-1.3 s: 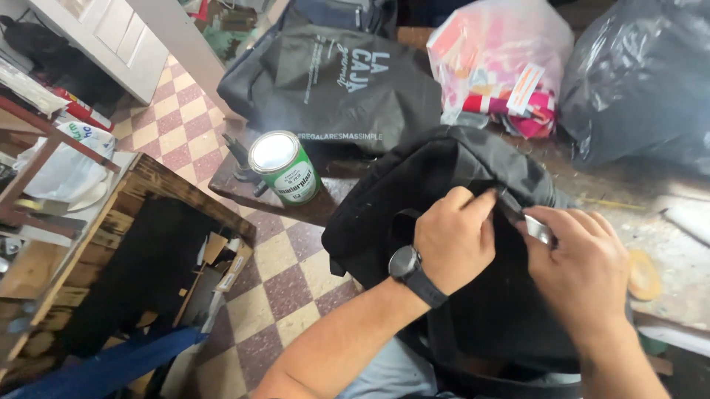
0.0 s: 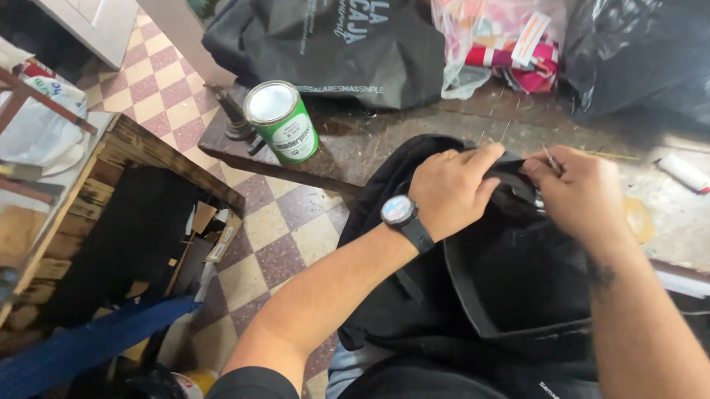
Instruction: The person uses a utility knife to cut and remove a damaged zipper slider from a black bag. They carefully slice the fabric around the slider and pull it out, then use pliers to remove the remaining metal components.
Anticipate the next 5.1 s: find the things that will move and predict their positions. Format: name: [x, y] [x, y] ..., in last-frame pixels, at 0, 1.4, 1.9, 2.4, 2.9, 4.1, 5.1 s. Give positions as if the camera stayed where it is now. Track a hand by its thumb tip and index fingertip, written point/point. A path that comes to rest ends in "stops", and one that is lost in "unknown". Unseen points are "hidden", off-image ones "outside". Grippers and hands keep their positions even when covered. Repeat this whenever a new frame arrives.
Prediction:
black backpack: [483, 266] [500, 247] [498, 247] [501, 252] [497, 252] stops
grey and yellow utility knife: [554, 165] hidden [531, 188] [541, 179] [561, 186] [553, 188] [524, 176]
left hand: [490, 180]/[492, 164] [506, 135]/[500, 146] [511, 172]/[502, 149] [494, 159]/[482, 159] [491, 160]/[477, 161] [490, 165]/[482, 172] [484, 168]/[476, 170]
right hand: [530, 167]/[531, 169] [545, 191]/[516, 170] [547, 202]/[536, 189] [528, 185]/[520, 170] [504, 183]/[499, 181] [504, 196]/[491, 189] [542, 200]/[528, 178]

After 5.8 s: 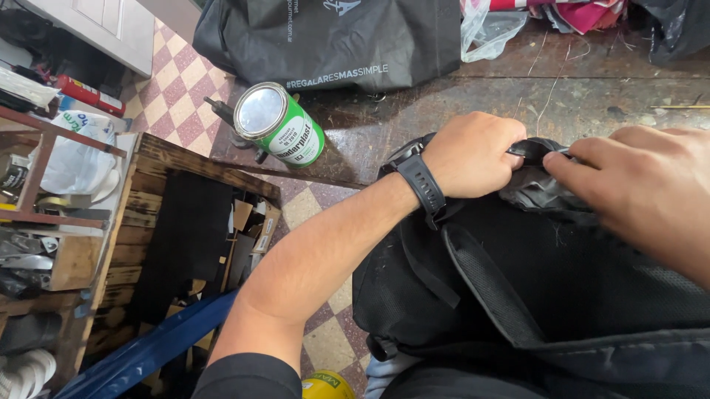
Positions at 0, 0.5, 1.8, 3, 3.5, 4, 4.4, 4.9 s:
black backpack: [538, 264] [540, 264] [537, 235] stops
grey and yellow utility knife: [557, 158] [568, 162] [613, 283] hidden hidden outside [650, 275] [534, 301]
red-handled pliers: hidden hidden hidden hidden hidden hidden outside [614, 313]
left hand: [516, 159]/[495, 158] [515, 158]/[500, 161] [613, 320]/[623, 284] unknown
right hand: [602, 182]/[556, 159] [616, 197]/[575, 165] [629, 297]/[624, 259] unknown

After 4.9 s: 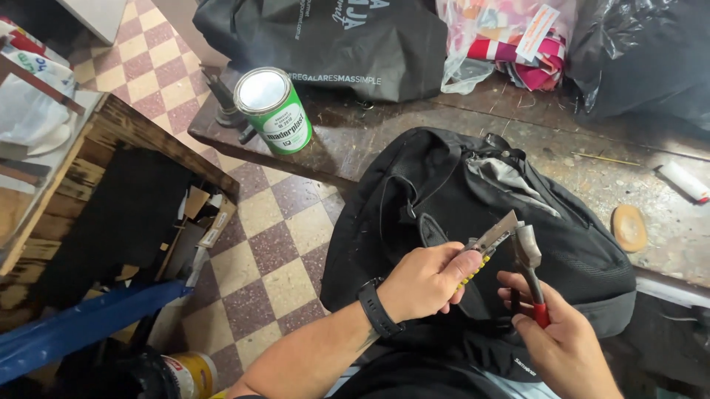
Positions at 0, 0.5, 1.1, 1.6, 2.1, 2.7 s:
grey and yellow utility knife: [477, 255] [475, 256] [384, 228] [139, 319] [208, 304] [363, 275]
red-handled pliers: [530, 279] [532, 276] [489, 279] hidden hidden [700, 250]
left hand: [477, 253]/[469, 282] [475, 256]/[465, 284] [415, 261]/[412, 245] [161, 331]/[157, 329] [211, 316]/[207, 312] [352, 279]/[373, 269]
right hand: [519, 317]/[501, 278] [520, 312]/[503, 288] [490, 312]/[472, 289] unknown

